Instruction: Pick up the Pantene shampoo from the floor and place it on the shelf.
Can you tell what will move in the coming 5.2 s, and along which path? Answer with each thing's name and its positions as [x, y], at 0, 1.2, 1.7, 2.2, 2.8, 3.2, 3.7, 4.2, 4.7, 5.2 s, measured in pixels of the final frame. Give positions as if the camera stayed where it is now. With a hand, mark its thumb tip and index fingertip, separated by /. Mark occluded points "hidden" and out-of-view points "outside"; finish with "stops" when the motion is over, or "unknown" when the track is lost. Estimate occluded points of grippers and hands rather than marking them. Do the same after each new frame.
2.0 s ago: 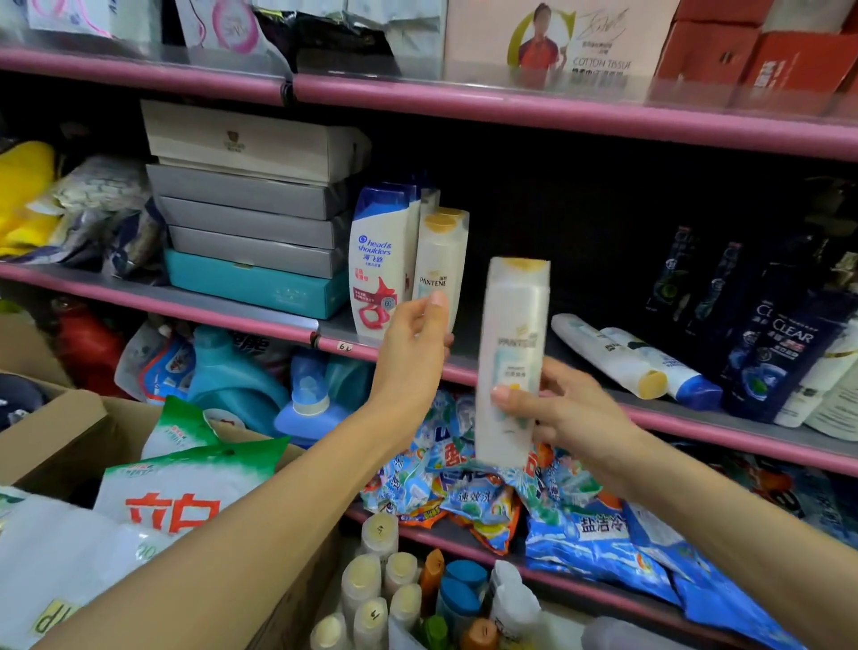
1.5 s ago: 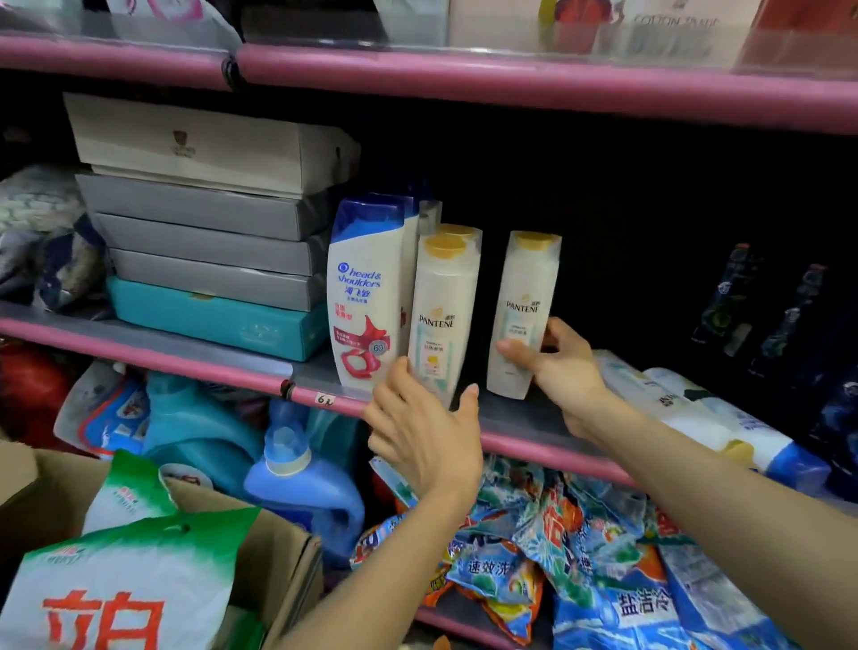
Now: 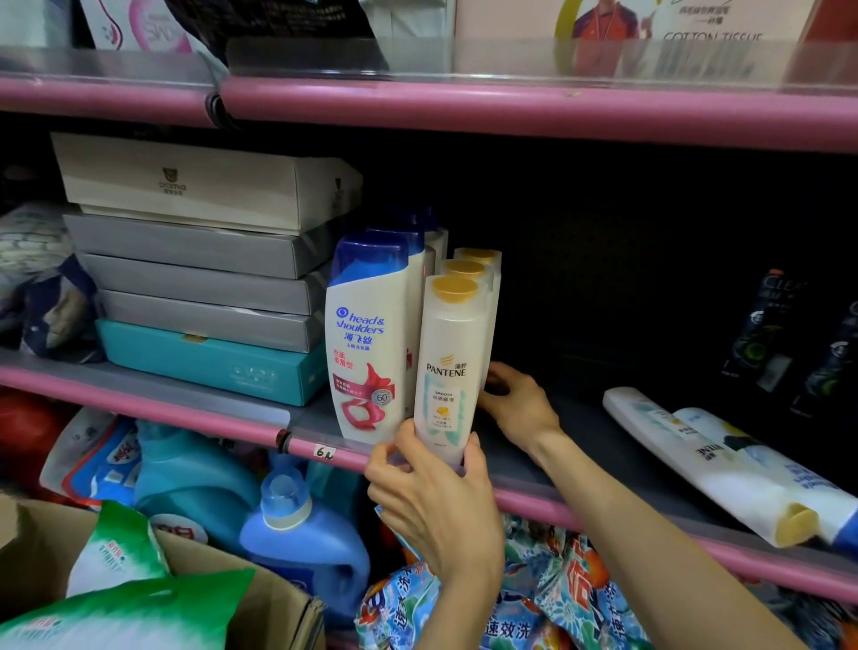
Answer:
white Pantene bottle with teal label: [706, 465] [706, 465] [720, 464] [799, 609] outside outside hidden hidden [664, 391] [537, 336]
left hand: [476, 442]/[414, 429] [476, 444]/[404, 430] [606, 542]/[617, 580] [667, 635]/[595, 462] outside outside unknown
right hand: [464, 384]/[468, 365] [515, 393]/[527, 358] [702, 485]/[711, 434] [792, 554]/[683, 503] outside outside unknown

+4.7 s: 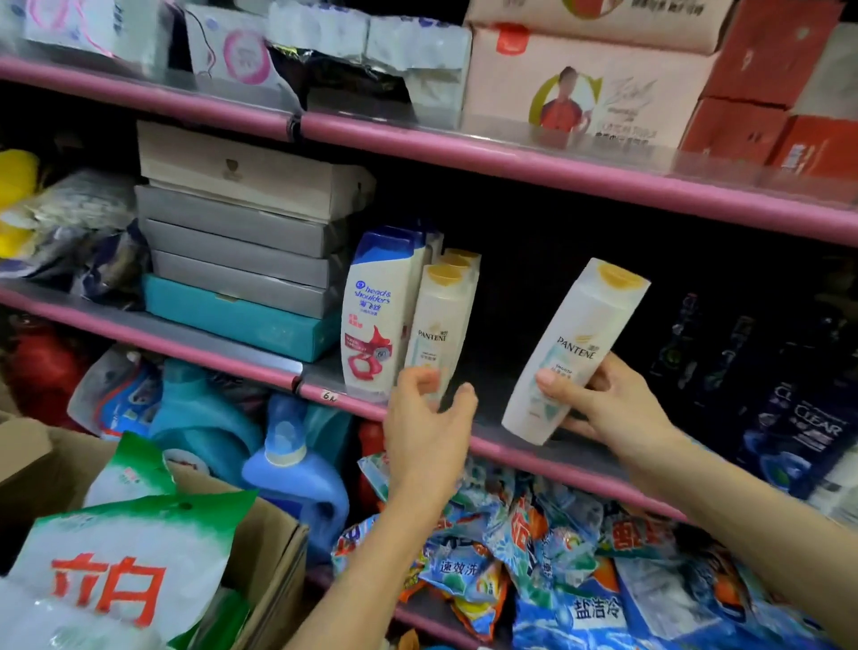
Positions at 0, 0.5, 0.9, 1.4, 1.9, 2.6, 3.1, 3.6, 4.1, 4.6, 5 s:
white Pantene bottle with teal label: [574, 352] [493, 314] [480, 300] [471, 274] [469, 267] [464, 257] stops
white Pantene bottle with yellow label: outside outside outside outside outside outside outside outside outside outside [420, 626]
left hand: [468, 384]/[446, 371] [451, 390]/[401, 351] [447, 393]/[405, 370] [448, 402]/[407, 377] [449, 401]/[407, 376] [441, 397]/[405, 364] [394, 521]/[396, 523] outside outside outside outside/[348, 618]
right hand: [537, 375]/[550, 350] [483, 350]/[500, 331] [469, 341]/[487, 328] [456, 339]/[464, 326] [453, 343]/[457, 327] [468, 356]/[479, 337] [440, 453]/[440, 448] outside/[380, 648] outside outside [424, 622]/[432, 582]

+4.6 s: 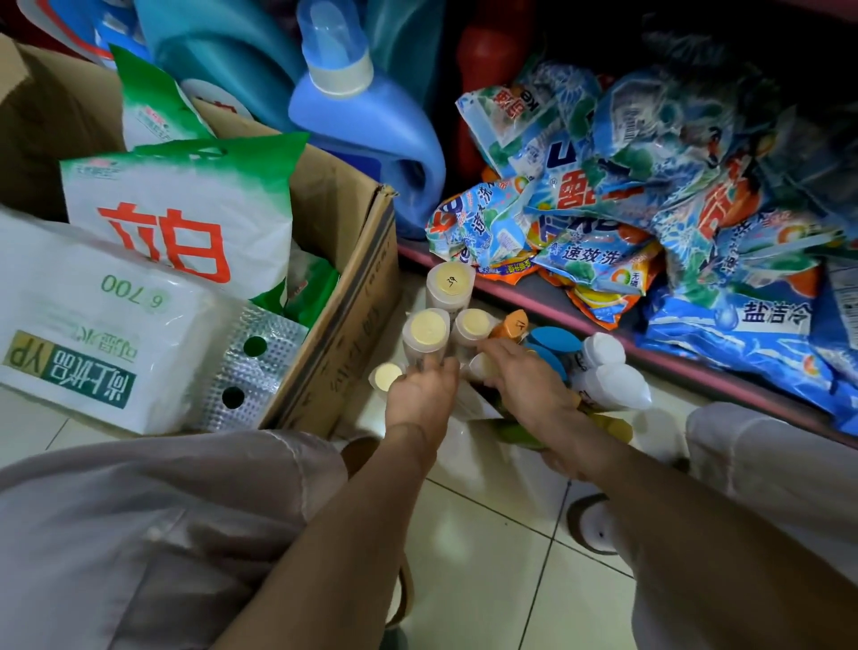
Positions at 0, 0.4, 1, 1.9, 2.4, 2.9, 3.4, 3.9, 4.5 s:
white Pantene bottle with yellow label: [432, 382] [441, 403] [673, 77] hidden hidden hidden hidden outside outside
white Pantene bottle with yellow label: [480, 369] [532, 312] outside outside stops
left hand: [424, 396]/[444, 351] [465, 344]/[453, 301] [455, 28]/[414, 11] unknown
right hand: [495, 378]/[476, 343] [560, 317]/[576, 271] unknown

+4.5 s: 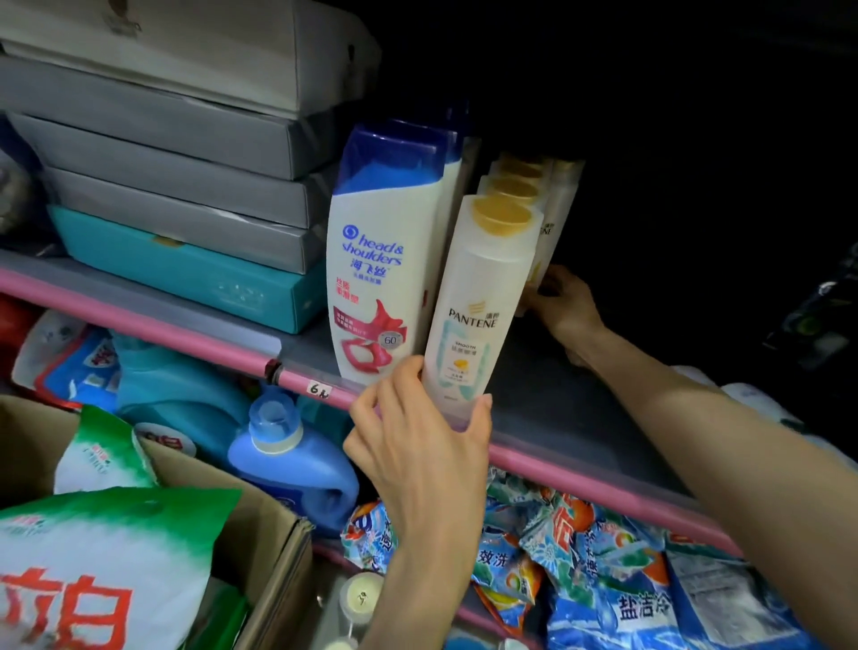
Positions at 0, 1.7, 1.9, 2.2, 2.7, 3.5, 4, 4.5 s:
white Pantene bottle with yellow label: [554, 228] [536, 163] stops
white Pantene bottle with yellow label: [697, 379] [715, 447] [703, 438] [652, 431] [558, 416] [589, 460] [607, 432] [625, 328]
left hand: [485, 396]/[424, 365] [606, 487]/[581, 444] [645, 537]/[624, 474] [667, 560]/[626, 402] [659, 547]/[635, 517] [728, 610]/[703, 560] [724, 588]/[692, 568] [555, 414]/[514, 380]
right hand: [512, 287]/[528, 268] [696, 461]/[712, 372] [723, 456]/[712, 382] unknown

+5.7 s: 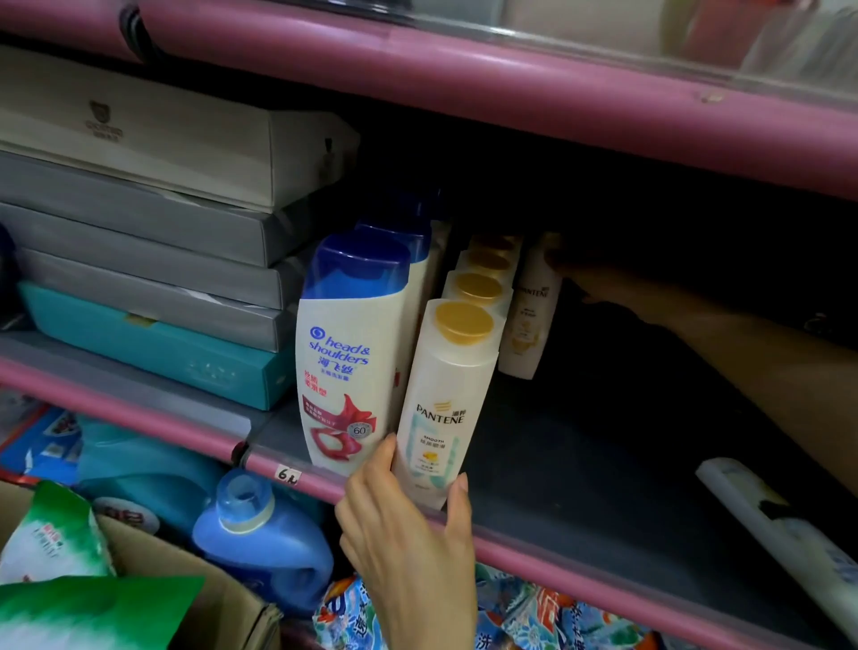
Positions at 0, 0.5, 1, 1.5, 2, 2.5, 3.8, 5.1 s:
white Pantene bottle with yellow label: [531, 308] [534, 292] [537, 277] [528, 273] [519, 261] [519, 257] hidden hidden
left hand: [471, 493]/[401, 441] [476, 500]/[408, 443] [482, 510]/[415, 447] [475, 495]/[410, 447] [480, 496]/[414, 445] [478, 506]/[412, 449] outside outside

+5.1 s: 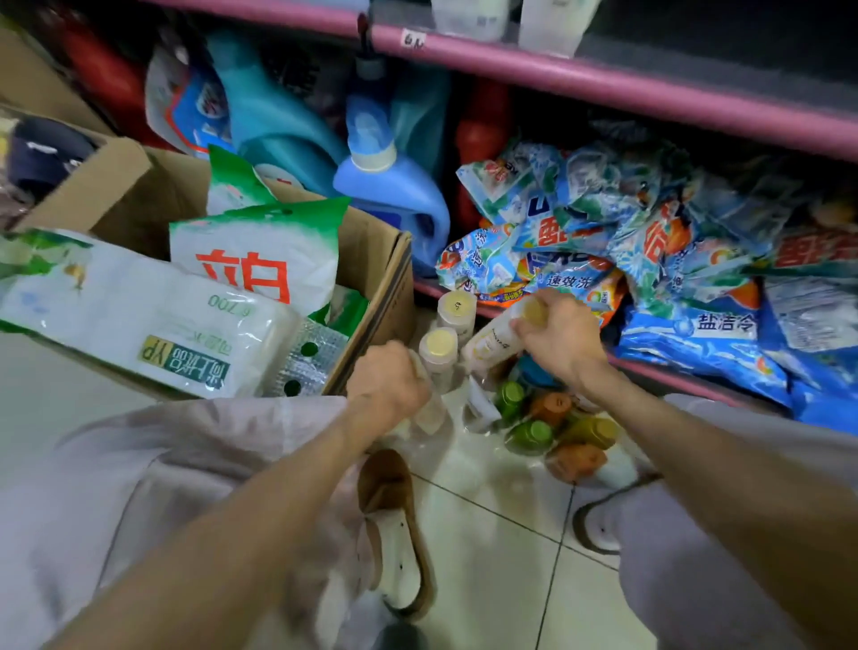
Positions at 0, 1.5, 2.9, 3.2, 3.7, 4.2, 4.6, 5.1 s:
white Pantene bottle with yellow label: [418, 399] [523, 231] outside outside outside outside stops
white Pantene bottle with yellow label: [503, 335] outside outside outside outside outside outside outside
left hand: [423, 379]/[405, 370] [521, 79]/[499, 29] outside [702, 25]/outside [670, 52]/outside [670, 40]/outside [626, 7]/outside [675, 65]/outside
right hand: [514, 316]/[531, 295] [487, 326]/[522, 264] outside outside outside outside outside outside

